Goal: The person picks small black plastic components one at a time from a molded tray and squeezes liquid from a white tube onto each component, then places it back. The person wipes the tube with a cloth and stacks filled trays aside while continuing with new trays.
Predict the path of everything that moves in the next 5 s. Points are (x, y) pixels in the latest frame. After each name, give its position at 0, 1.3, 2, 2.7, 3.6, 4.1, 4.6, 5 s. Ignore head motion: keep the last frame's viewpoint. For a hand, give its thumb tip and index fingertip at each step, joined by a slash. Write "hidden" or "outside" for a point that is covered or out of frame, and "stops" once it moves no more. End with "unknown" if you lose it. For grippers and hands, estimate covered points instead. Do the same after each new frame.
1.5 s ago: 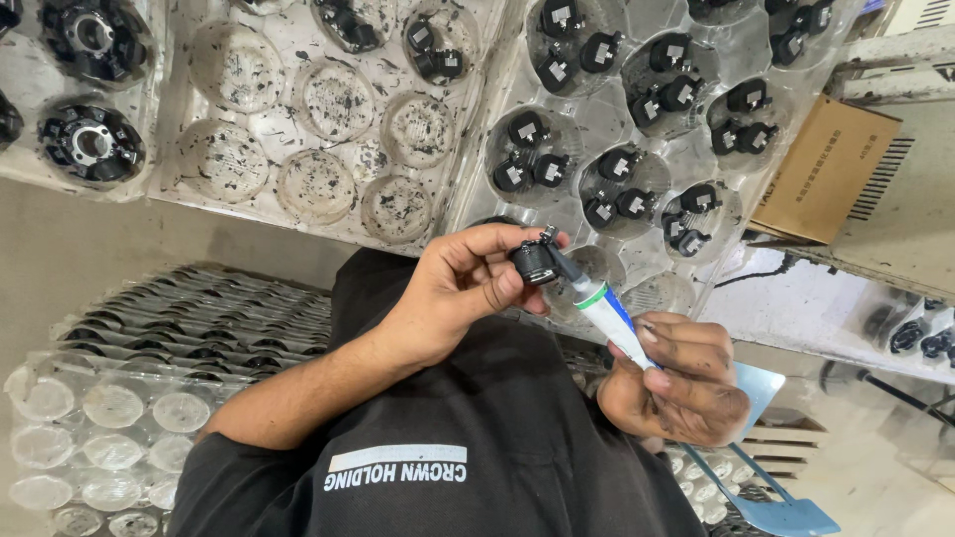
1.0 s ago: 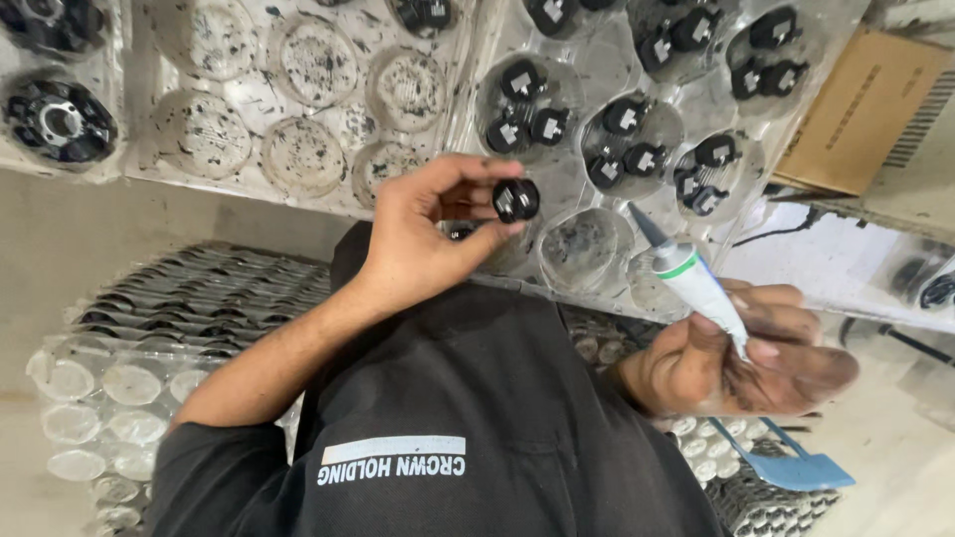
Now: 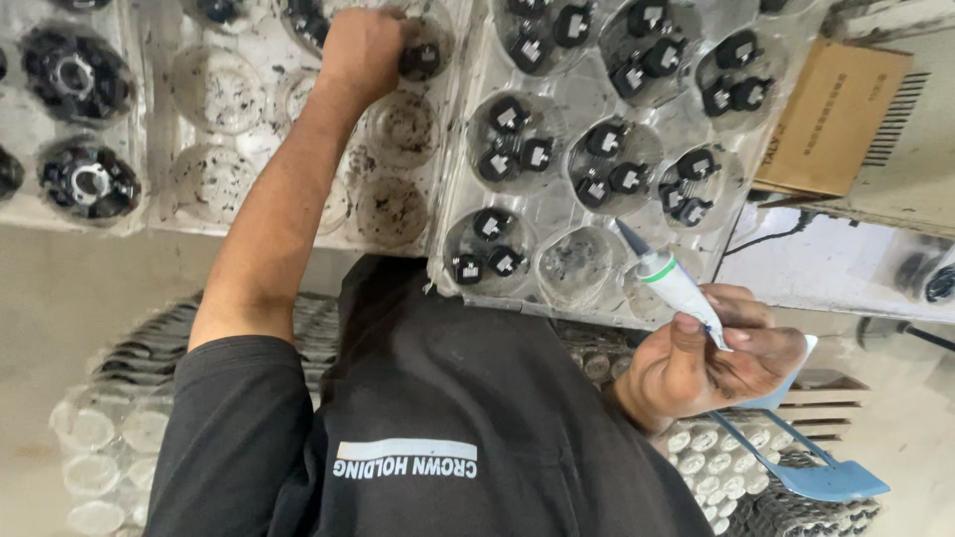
white adhesive tube: (673, 285) (595, 302) (600, 303) (611, 308) (698, 294) (805, 313) (810, 264) (811, 251)
small black plastic component: hidden (511, 234) (513, 225) (535, 263) (560, 219) (604, 243) (617, 238) (617, 238)
left hand: (391, 53)/(412, 37) (514, 252)/(517, 195) (518, 251)/(519, 186) (520, 285)/(540, 234) (558, 237)/(558, 196) (590, 252)/(596, 247) (468, 39)/(458, 27) (438, 60)/(428, 31)
right hand: (692, 308)/(739, 334) (607, 324)/(656, 344) (601, 337)/(654, 346) (628, 327)/(679, 358) (710, 314)/(774, 339) (823, 331)/(888, 359) (827, 285)/(885, 303) (827, 268)/(883, 295)

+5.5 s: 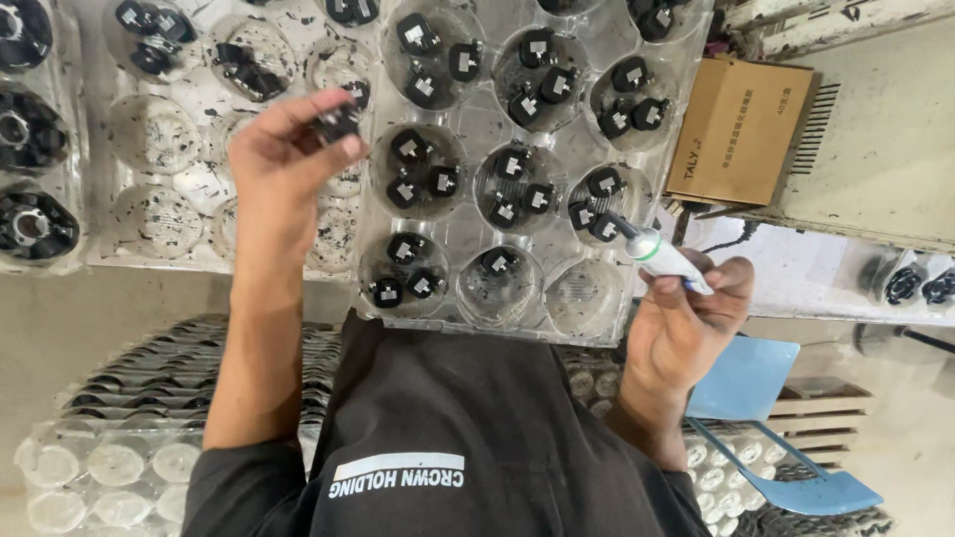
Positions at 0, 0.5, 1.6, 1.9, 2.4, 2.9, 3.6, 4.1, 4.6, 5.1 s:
white adhesive tube: (662, 260) (613, 258) (620, 288) (631, 293) (635, 306) (634, 307) (700, 305) (721, 318) (682, 314) (562, 297)
small black plastic component: (336, 122) (528, 188) (533, 212) (541, 229) (555, 259) (551, 261) (497, 298) (498, 289) (489, 301) (489, 301)
left hand: (359, 146)/(339, 108) (530, 224)/(536, 171) (537, 252)/(546, 192) (548, 268)/(552, 211) (553, 290)/(568, 241) (545, 288)/(569, 251) (516, 323)/(500, 297) (528, 319)/(502, 306) (365, 229)/(328, 208) (346, 195)/(336, 164)
right hand: (671, 279)/(709, 283) (624, 271)/(676, 287) (642, 298)/(678, 324) (649, 307)/(702, 328) (651, 313)/(698, 344) (650, 318)/(699, 346) (710, 319)/(766, 339) (732, 332)/(784, 348) (693, 329)/(738, 341) (597, 305)/(621, 309)

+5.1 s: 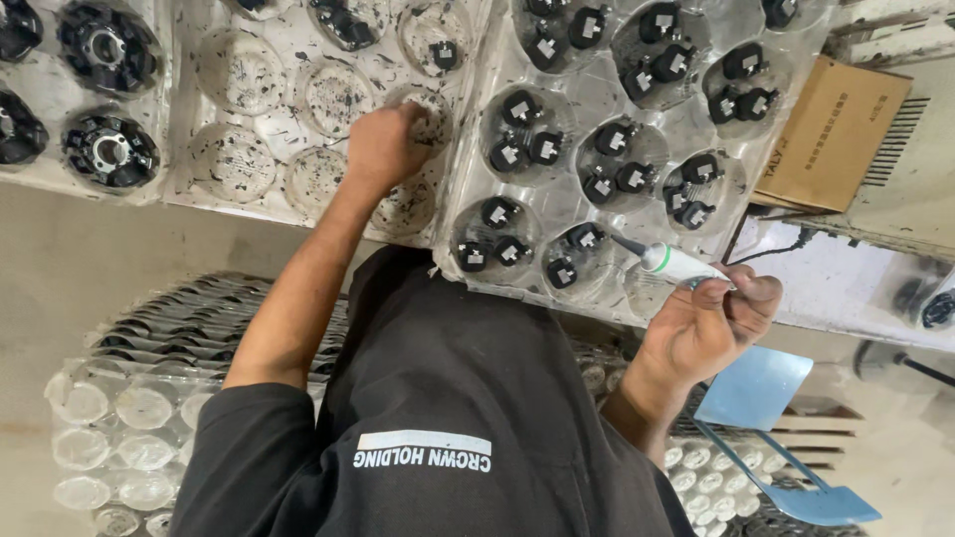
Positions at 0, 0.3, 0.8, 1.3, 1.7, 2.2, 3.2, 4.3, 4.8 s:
white adhesive tube: (677, 265) (649, 265) (619, 263) (603, 275) (610, 305) (588, 349) (589, 338) (579, 330) (577, 333)
small black plastic component: (443, 55) (443, 55) (447, 53) (428, 82) (406, 115) (497, 256) (512, 251) (517, 274) (512, 273)
left hand: (430, 150)/(425, 117) (419, 128)/(435, 104) (453, 58)/(439, 45) (450, 63)/(427, 46) (434, 144)/(431, 91) (491, 282)/(502, 234) (504, 279)/(509, 229) (494, 293)/(527, 255) (490, 286)/(528, 261)
right hand: (718, 276)/(744, 282) (684, 274)/(710, 278) (649, 274)/(670, 267) (638, 282)/(653, 275) (634, 324)/(667, 332) (617, 381)/(657, 404) (616, 359)/(649, 391) (592, 350)/(623, 369) (584, 349)/(615, 373)

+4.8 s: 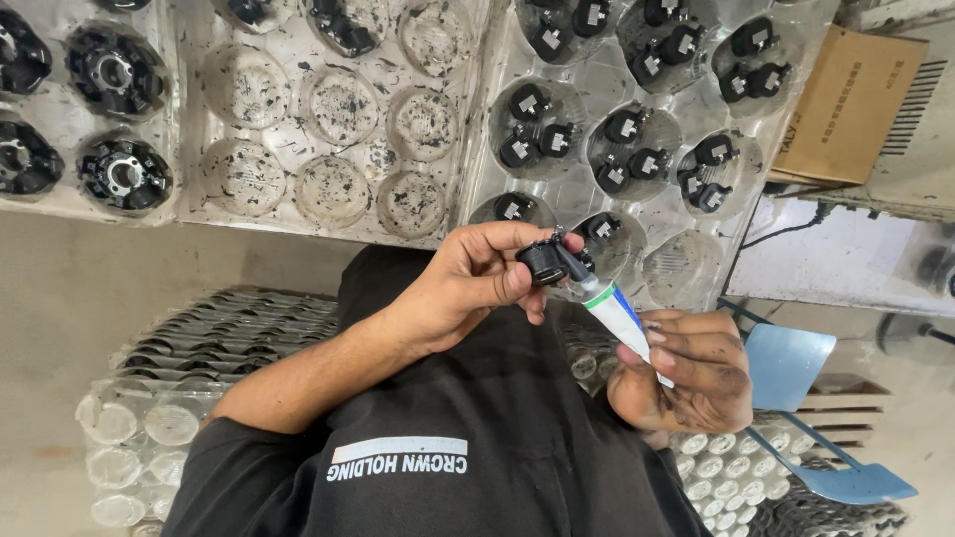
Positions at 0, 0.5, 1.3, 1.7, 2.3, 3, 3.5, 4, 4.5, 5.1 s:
white adhesive tube: (616, 315) (785, 356) outside outside (945, 350) (881, 314) (856, 319) (868, 326) (856, 337) outside
small black plastic component: (542, 261) (596, 258) hidden hidden hidden (651, 272) stops
gray cloth glove rag: hidden hidden (839, 207) (756, 228) (877, 272) (860, 293) (858, 295) (853, 306) (843, 317) (885, 351)
left hand: (525, 273)/(560, 246) (601, 281)/(635, 241) (829, 261)/(830, 258) (792, 208)/(783, 202) (874, 271)/(886, 258) (854, 296)/(889, 277) (869, 287)/(894, 272) (866, 303)/(894, 290) (859, 320)/(885, 303) (937, 347)/(930, 338)
right hand: (626, 331)/(659, 353) (810, 382)/(837, 403) outside outside outside (895, 321)/(896, 316) (846, 339)/(851, 333) (860, 341)/(847, 329) (877, 343)/(845, 353) (954, 437)/outside

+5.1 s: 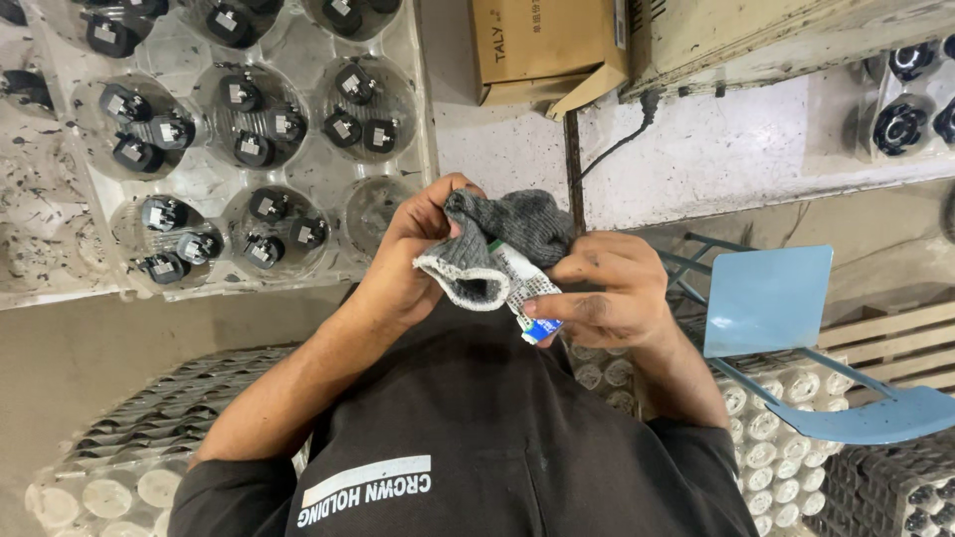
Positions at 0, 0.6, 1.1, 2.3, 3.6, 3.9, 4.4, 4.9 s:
white adhesive tube: (525, 286) (544, 252) (556, 228) (633, 185) (431, 71) (321, 74) (199, 114) (180, 172)
gray cloth glove rag: (495, 242) (508, 233) (518, 234) (547, 174) (394, 121) hidden hidden hidden
left hand: (470, 219)/(477, 211) (486, 243)/(478, 225) (478, 251)/(497, 240) (543, 153)/(548, 148) outside (10, 168)/outside outside outside
right hand: (530, 325)/(529, 300) (553, 267)/(561, 227) (555, 236)/(558, 226) (642, 198)/(650, 179) (450, 90)/(439, 67) (338, 92)/(325, 68) (216, 127)/(201, 114) (195, 187)/(182, 171)

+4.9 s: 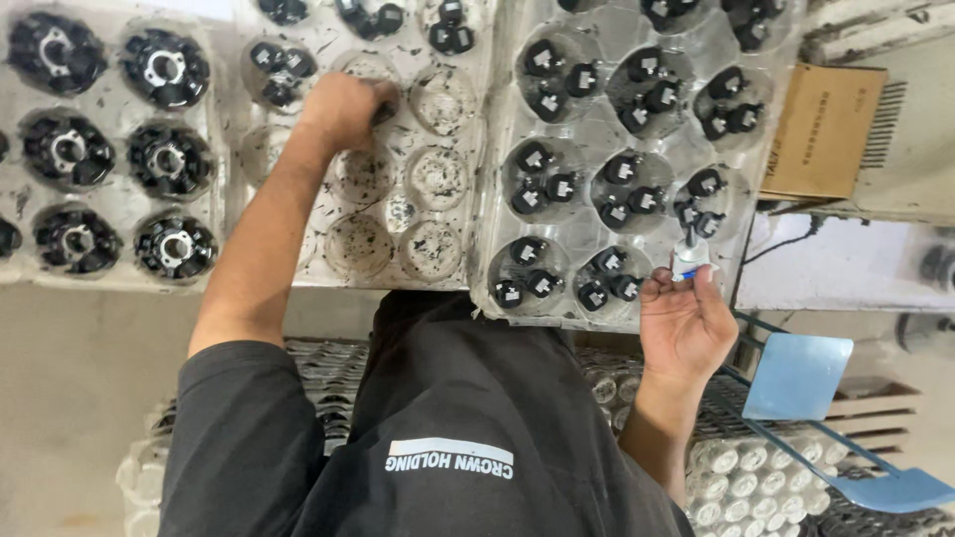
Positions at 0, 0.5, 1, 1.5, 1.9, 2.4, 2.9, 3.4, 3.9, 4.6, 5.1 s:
white adhesive tube: (689, 260) (799, 293) (699, 366) (675, 364) (663, 362) (658, 370) (685, 369) (660, 354) (668, 349) (937, 396) (943, 369)
small black plastic component: (382, 109) (376, 135) (562, 278) (571, 299) (572, 302) (568, 302) (581, 315) (582, 313) (581, 305) (738, 311) (802, 311)
left hand: (372, 137)/(388, 101) (410, 148)/(389, 126) (579, 295)/(587, 252) (588, 320)/(590, 270) (585, 327)/(590, 272) (579, 329)/(580, 276) (579, 341)/(589, 289) (575, 333)/(592, 289) (561, 319)/(590, 292) (716, 315)/(735, 302) (757, 310)/(784, 293)
right hand: (709, 276)/(700, 261) (807, 323)/(820, 292) (705, 389)/(738, 368) (680, 380)/(716, 370) (660, 379)/(697, 376) (657, 381)/(693, 381) (700, 394)/(728, 387) (662, 365)/(696, 365) (665, 362)/(702, 359) (947, 413)/outside outside

